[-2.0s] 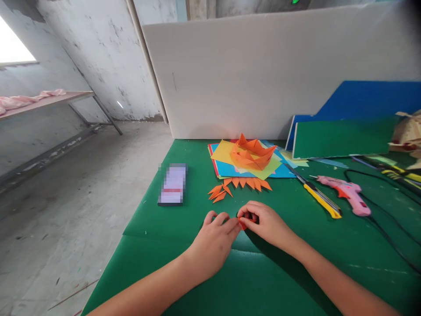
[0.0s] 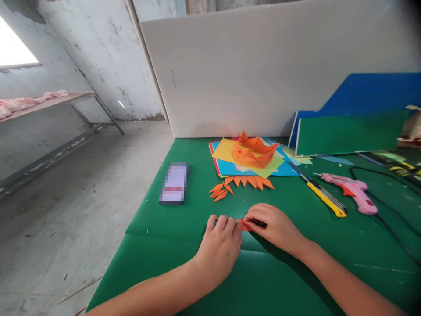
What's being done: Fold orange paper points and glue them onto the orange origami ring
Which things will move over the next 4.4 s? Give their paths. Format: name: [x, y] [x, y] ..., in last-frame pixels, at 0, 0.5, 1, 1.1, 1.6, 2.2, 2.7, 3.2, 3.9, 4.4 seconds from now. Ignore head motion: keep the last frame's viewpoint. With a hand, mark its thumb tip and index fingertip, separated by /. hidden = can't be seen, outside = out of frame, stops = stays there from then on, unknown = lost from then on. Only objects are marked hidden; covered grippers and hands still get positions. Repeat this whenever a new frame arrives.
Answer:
left hand: [240, 237]/[240, 224] [241, 239]/[241, 223] [241, 241]/[237, 226] [240, 240]/[236, 227] [240, 240]/[240, 223] [240, 239]/[237, 226] [240, 239]/[239, 223] [240, 240]/[238, 225] [242, 234]/[231, 232] [239, 226]/[241, 227]
right hand: [246, 220]/[246, 225] [248, 223]/[244, 228] [249, 222]/[244, 228] [250, 222]/[245, 228] [249, 222]/[245, 228] [249, 222]/[246, 228] [249, 222]/[246, 228] [257, 222]/[250, 227] [247, 225]/[238, 226] [246, 227]/[239, 228]

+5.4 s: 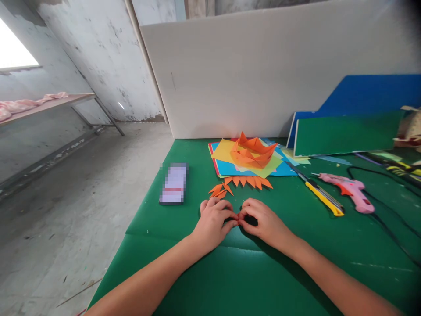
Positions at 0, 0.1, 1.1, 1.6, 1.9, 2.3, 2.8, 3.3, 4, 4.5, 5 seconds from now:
small orange folded paper point: [239, 219] [239, 219] [240, 217] [239, 219] [240, 218] [241, 220] [240, 219] [241, 223] [241, 225] [241, 226] [238, 229]
right hand: [240, 220]/[242, 222] [240, 220]/[242, 223] [240, 218]/[244, 219] [243, 217]/[236, 217] [245, 218]/[238, 221] [244, 222]/[240, 222] [239, 217]/[241, 221] [242, 217]/[247, 225] [240, 219]/[243, 225] [240, 221]/[244, 227] [236, 223]/[240, 231]

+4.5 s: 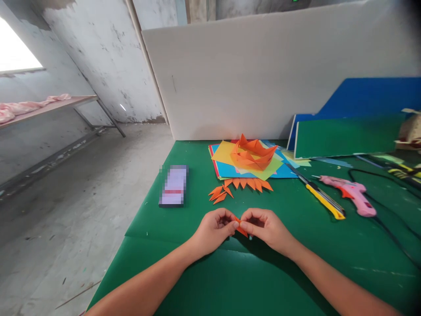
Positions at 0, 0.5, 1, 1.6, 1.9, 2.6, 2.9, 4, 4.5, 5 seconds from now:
small orange folded paper point: [241, 229] [238, 232] [239, 230] [239, 223] [240, 223] [239, 226] [239, 225] [236, 222] stops
left hand: [242, 223]/[235, 225] [236, 220]/[231, 226] [236, 219]/[233, 224] [235, 210]/[229, 217] [237, 210]/[232, 216] [240, 220]/[233, 222] [241, 222]/[234, 223] [239, 215]/[234, 222] [237, 214]/[234, 220] [237, 216]/[237, 223]
right hand: [240, 224]/[244, 230] [236, 226]/[240, 234] [237, 224]/[242, 230] [241, 215]/[243, 221] [239, 217]/[245, 223] [238, 218]/[242, 222] [238, 220]/[240, 222] [242, 226]/[235, 223] [241, 224]/[234, 222] [239, 219]/[242, 224]

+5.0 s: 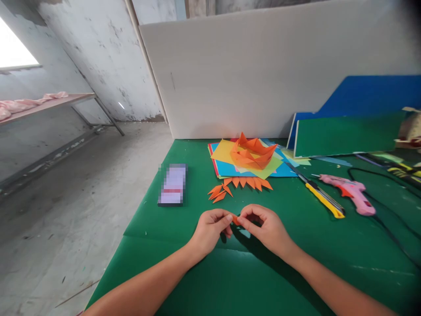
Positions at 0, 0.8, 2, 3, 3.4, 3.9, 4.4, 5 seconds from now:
small orange folded paper point: [236, 220] [233, 222] [236, 224] [241, 228] [238, 226] [236, 229] [238, 228] [239, 224]
left hand: [236, 215]/[236, 223] [229, 205]/[229, 222] [233, 221]/[229, 220] [242, 226]/[233, 226] [239, 220]/[234, 225] [236, 229]/[236, 232] [242, 223]/[234, 228] [243, 221]/[232, 226]
right hand: [238, 218]/[241, 223] [238, 220]/[241, 225] [239, 222]/[242, 227] [242, 227]/[244, 229] [240, 222]/[242, 226] [236, 228]/[241, 231] [238, 222]/[240, 227] [239, 214]/[246, 223]

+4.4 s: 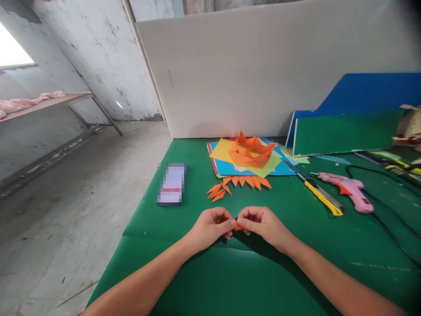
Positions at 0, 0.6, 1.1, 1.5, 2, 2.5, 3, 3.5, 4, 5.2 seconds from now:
small orange folded paper point: [237, 226] [238, 222] [236, 218] [234, 217] [233, 221] [232, 224] [232, 223] [233, 222] [238, 216] [242, 215]
left hand: [241, 222]/[233, 226] [242, 220]/[231, 225] [237, 215]/[230, 221] [235, 218]/[227, 224] [232, 221]/[232, 229] [227, 223]/[228, 227] [228, 224]/[230, 225] [232, 227]/[232, 228] [232, 224]/[232, 224] [241, 217]/[236, 221]
right hand: [237, 221]/[239, 226] [238, 213]/[246, 222] [237, 221]/[236, 223] [239, 220]/[234, 223] [237, 222]/[234, 227] [234, 226]/[233, 230] [236, 222]/[236, 226] [239, 221]/[237, 224] [236, 220]/[239, 201] [246, 216]/[251, 203]

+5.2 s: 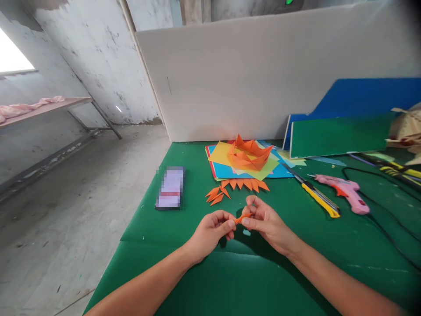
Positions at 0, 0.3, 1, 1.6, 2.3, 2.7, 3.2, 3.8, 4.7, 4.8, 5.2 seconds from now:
small orange folded paper point: [240, 219] [242, 219] [242, 224] [243, 204] [252, 210] [247, 218] [240, 229] [231, 243] stops
orange origami ring: [250, 154] [250, 154] [250, 154] [250, 154] [250, 154] [250, 154] [250, 154] [250, 154] [245, 154] [245, 155] [235, 165]
small orange folded paper point: [217, 200] [217, 200] [217, 200] [219, 197] hidden hidden hidden [221, 240] stops
small orange folded paper point: [225, 192] [225, 192] [225, 192] [226, 191] hidden hidden hidden [236, 232] stops
long orange folded paper point: [225, 183] [225, 183] [225, 183] [225, 183] [225, 183] [225, 183] [224, 182] [259, 210] stops
long orange folded paper point: [233, 184] [233, 184] [233, 184] [233, 184] [233, 184] [236, 182] [252, 198] [278, 221] [289, 225] stops
long orange folded paper point: [240, 184] [240, 184] [240, 184] [240, 184] hidden hidden hidden [283, 214] [286, 217] stops
long orange folded paper point: [255, 186] [255, 186] [255, 186] [255, 186] hidden hidden [263, 188] [275, 195] [295, 208] stops
long orange folded paper point: [263, 186] [263, 186] [263, 186] [263, 186] hidden hidden [278, 192] [282, 195] [289, 201] stops
left hand: [239, 220]/[234, 224] [242, 225]/[233, 227] [242, 228]/[233, 230] [227, 203]/[226, 184] [266, 255]/[260, 214] [253, 259]/[255, 235] [239, 247]/[251, 237] [229, 186]/[236, 181] [221, 184]/[225, 180] [221, 184]/[224, 175] [232, 187]/[238, 168]
right hand: [243, 219]/[249, 206] [241, 220]/[247, 209] [244, 226]/[241, 212] [249, 203]/[247, 204] [247, 189]/[236, 180] [245, 204]/[233, 191] [230, 203]/[219, 186] [268, 211]/[256, 192] [261, 168]/[258, 146] [259, 167]/[254, 155] [256, 178]/[252, 178]

